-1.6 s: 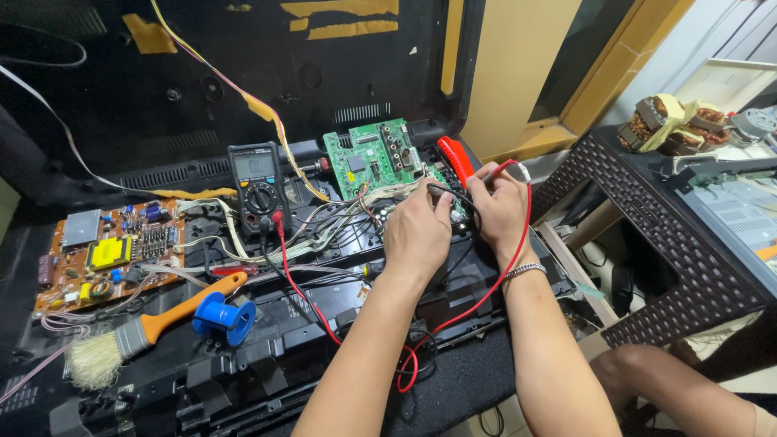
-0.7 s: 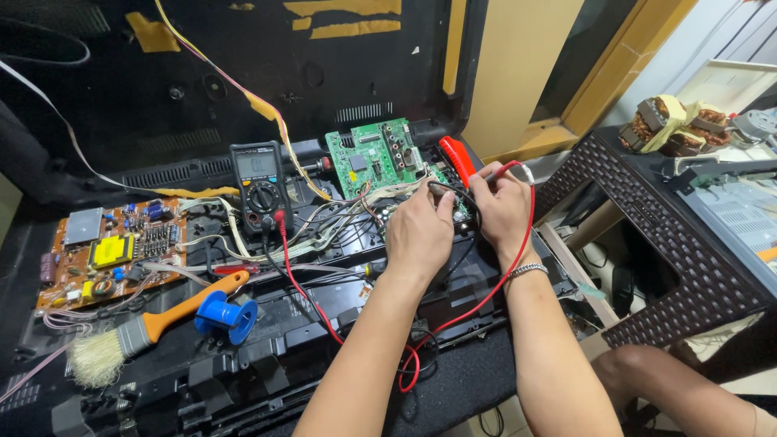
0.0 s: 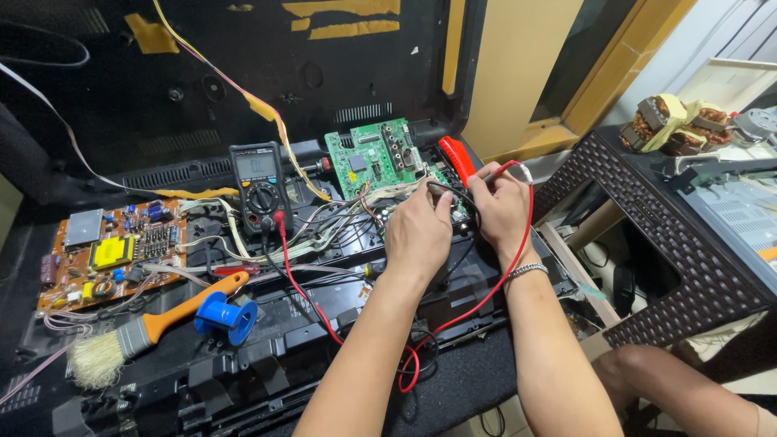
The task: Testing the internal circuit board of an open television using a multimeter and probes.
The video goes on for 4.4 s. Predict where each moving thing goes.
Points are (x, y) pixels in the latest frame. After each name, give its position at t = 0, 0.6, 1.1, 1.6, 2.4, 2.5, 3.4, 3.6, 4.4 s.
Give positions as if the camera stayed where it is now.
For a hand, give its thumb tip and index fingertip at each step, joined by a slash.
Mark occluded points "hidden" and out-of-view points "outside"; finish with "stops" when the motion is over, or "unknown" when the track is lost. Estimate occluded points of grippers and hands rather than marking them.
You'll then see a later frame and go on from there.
multimeter probe with black lead: (433, 188) (433, 188) (434, 187) (436, 187) (445, 188) stops

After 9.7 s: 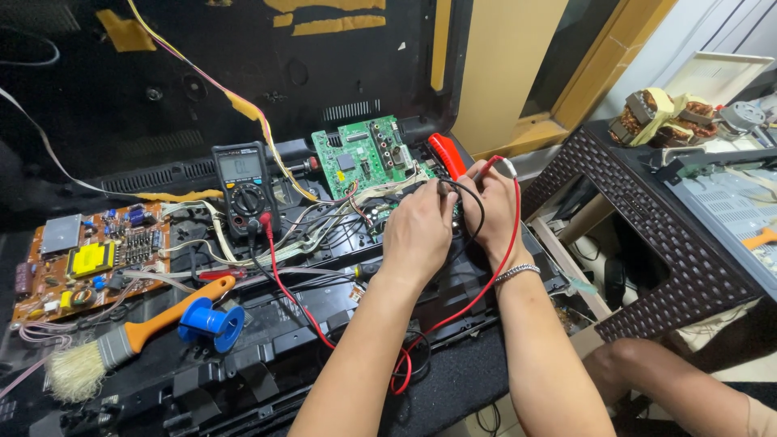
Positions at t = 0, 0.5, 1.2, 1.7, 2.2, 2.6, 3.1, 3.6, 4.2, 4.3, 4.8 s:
multimeter probe with black lead: (443, 188) (442, 184) (445, 185) (443, 185) (440, 187) (439, 186) (416, 175) (387, 153) stops
multimeter probe with red lead: (482, 172) (483, 172) (482, 172) (483, 172) (485, 172) (485, 172) (485, 173) (471, 171) (457, 181) stops
left hand: (452, 194)/(446, 198) (452, 192)/(445, 197) (454, 194)/(446, 199) (454, 194)/(446, 198) (450, 193)/(445, 196) (451, 193)/(444, 196) (423, 174)/(430, 173) (408, 149)/(413, 139) (390, 143)/(400, 147) stops
right hand: (461, 178)/(462, 190) (460, 177)/(463, 190) (459, 177)/(463, 188) (459, 179)/(462, 189) (464, 179)/(464, 190) (463, 180)/(463, 190) (466, 176)/(464, 184) (457, 172)/(455, 176) (439, 185)/(439, 188) stops

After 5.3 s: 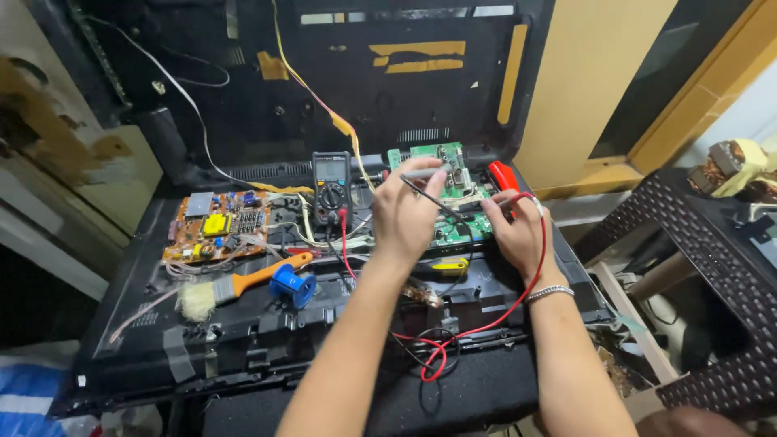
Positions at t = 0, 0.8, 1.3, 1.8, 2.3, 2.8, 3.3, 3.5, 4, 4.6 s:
multimeter probe with black lead: (420, 174) (426, 205) (430, 208) (431, 209) (431, 209) (434, 208) stops
multimeter probe with red lead: (501, 204) (490, 214) stops
left hand: (441, 173)/(438, 166) (445, 215)/(438, 216) (446, 218)/(439, 218) (446, 219)/(440, 220) (447, 217)/(441, 219) stops
right hand: (486, 202)/(490, 205) (470, 219)/(468, 223) stops

